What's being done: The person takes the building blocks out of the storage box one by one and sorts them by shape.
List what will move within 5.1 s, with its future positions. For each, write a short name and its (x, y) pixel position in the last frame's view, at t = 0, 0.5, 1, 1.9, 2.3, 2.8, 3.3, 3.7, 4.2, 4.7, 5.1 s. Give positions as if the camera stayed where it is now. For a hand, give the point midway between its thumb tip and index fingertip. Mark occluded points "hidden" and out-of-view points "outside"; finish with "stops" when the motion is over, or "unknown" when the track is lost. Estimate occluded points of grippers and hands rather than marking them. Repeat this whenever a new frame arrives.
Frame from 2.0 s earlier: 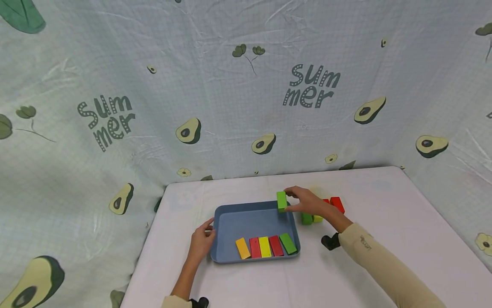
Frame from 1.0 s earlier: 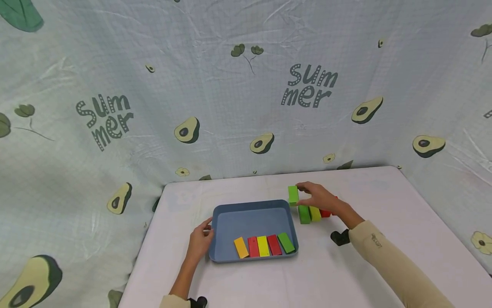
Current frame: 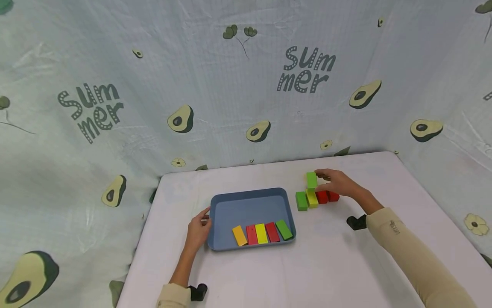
light green thick block: (311, 181) (321, 181) (330, 182) (340, 184) (342, 187) (342, 188) (342, 194) (342, 195) (342, 192) stops
right hand: (311, 180) (320, 180) (330, 180) (340, 182) (342, 185) (342, 186) (342, 191) (342, 193) (341, 191) (339, 182) (326, 181)

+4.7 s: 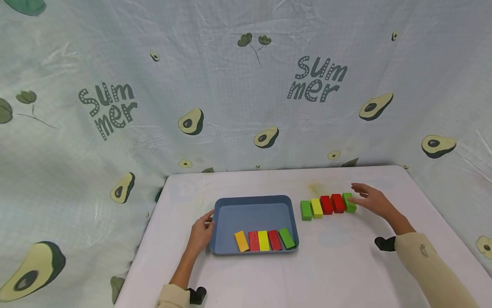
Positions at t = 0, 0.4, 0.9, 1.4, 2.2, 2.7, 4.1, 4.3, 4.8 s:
right hand: (345, 192) (332, 190) (321, 193) (311, 197) (298, 202) (292, 208) (286, 219) (284, 222) (281, 234)

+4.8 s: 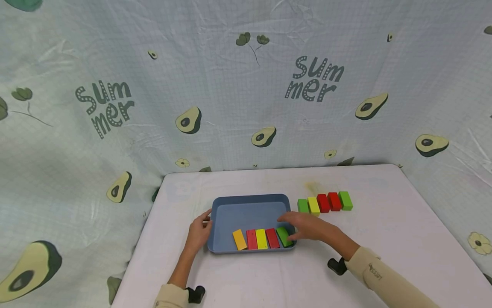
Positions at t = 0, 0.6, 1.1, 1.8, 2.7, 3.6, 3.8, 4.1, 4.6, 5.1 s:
green flat block: (284, 237) (283, 237) (283, 234) (282, 232) (283, 226) (291, 219) (295, 219) (301, 222) (304, 233) (306, 235)
right hand: (279, 232) (279, 236) (277, 236) (279, 233) (280, 226) (288, 219) (293, 218) (299, 220) (302, 230) (304, 233)

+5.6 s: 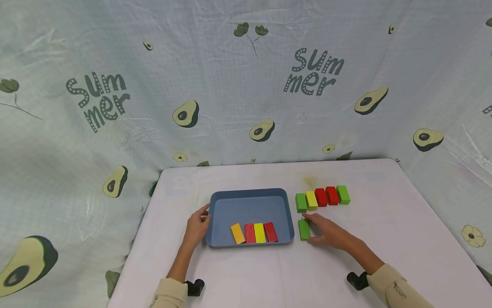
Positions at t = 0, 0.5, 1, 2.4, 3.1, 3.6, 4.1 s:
right hand: (302, 229) (293, 222) (277, 224) (269, 232) (268, 232) (268, 232) (270, 228)

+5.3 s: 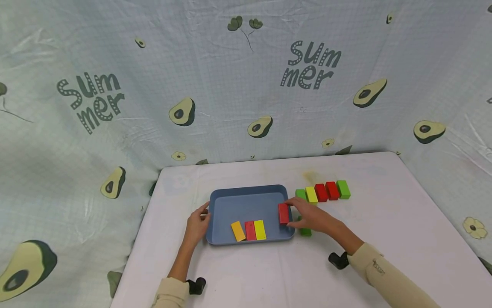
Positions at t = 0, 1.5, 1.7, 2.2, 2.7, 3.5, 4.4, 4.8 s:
red flat block: (284, 214) (314, 208) (317, 210) (319, 214) (321, 217) (319, 223) stops
right hand: (282, 215) (314, 209) (316, 211) (318, 215) (319, 217) (318, 224) (306, 211) (295, 210)

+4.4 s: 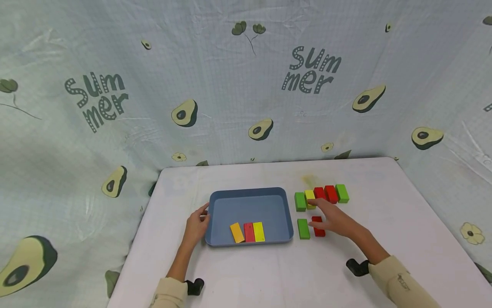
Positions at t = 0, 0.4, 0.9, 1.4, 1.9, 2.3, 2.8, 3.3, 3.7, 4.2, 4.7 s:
yellow flat block: (259, 232) (259, 232) (259, 232) (259, 232) (259, 232) (259, 232) (258, 230) (258, 230) (259, 230) (264, 227) (269, 222)
right hand: (305, 213) (294, 212) (275, 214) (265, 221) (258, 226) (258, 230) (257, 230) (257, 230) (258, 231) (262, 227) (268, 223)

